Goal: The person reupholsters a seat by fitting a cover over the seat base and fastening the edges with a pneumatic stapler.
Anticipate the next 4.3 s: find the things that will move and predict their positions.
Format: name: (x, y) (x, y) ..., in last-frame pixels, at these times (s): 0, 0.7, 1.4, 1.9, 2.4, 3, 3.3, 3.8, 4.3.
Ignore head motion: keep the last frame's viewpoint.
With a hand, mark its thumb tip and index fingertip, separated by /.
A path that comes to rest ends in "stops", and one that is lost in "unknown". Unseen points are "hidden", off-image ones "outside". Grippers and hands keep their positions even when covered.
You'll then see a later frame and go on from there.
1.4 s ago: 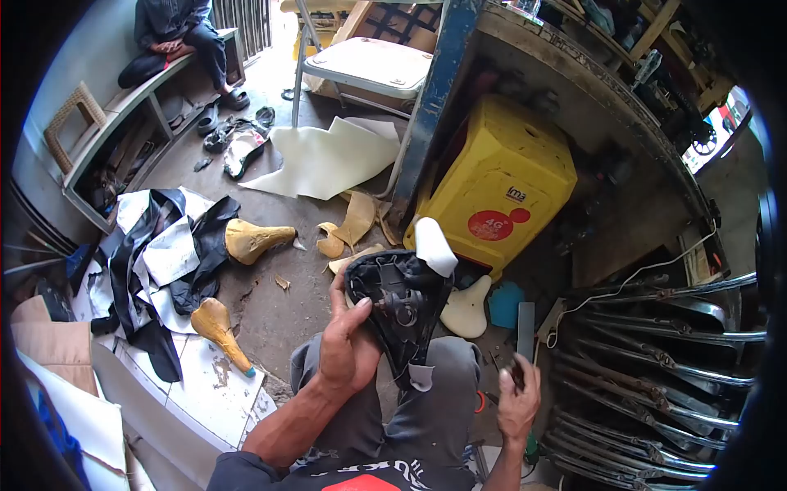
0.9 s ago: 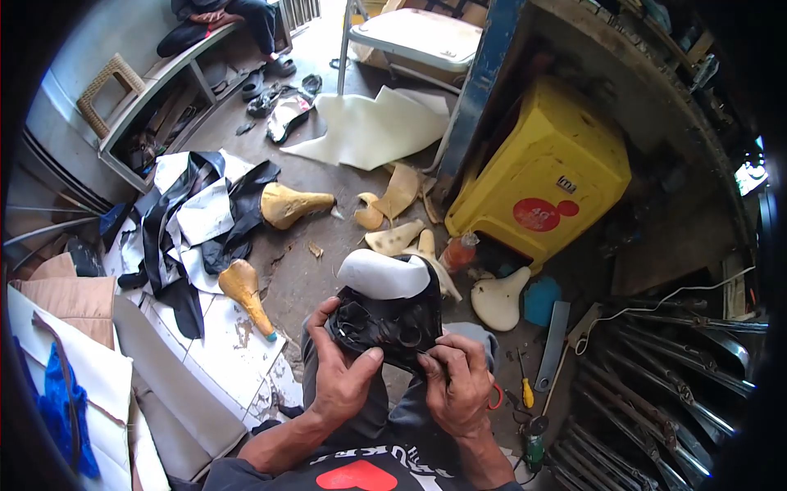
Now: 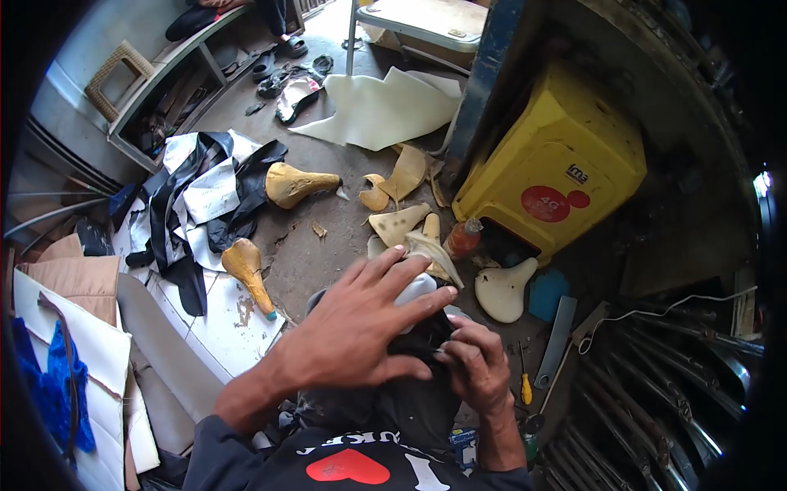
black bicycle saddle with cover: (421, 327) (442, 300) (461, 315) (466, 316) (460, 314) (463, 316) (459, 319) stops
blue pneumatic stapler: (464, 444) (462, 437) (547, 396) (504, 372) (523, 358) (513, 341) (528, 339) (523, 335) (522, 332)
left hand: (429, 363)/(443, 291) (445, 298)/(433, 264) (468, 315)/(461, 284) (471, 325)/(469, 297) (468, 307)/(462, 283) (471, 308)/(465, 286) (456, 288)/(453, 276) (455, 298)/(450, 286) (446, 285)/(448, 274)
right hand: (437, 353)/(445, 343) (452, 443)/(481, 431) (533, 421)/(536, 396) (498, 406)/(504, 395) (513, 389)/(512, 365) (513, 373)/(526, 373) (526, 381)/(533, 378) (523, 373)/(537, 378) (527, 369)/(541, 370)

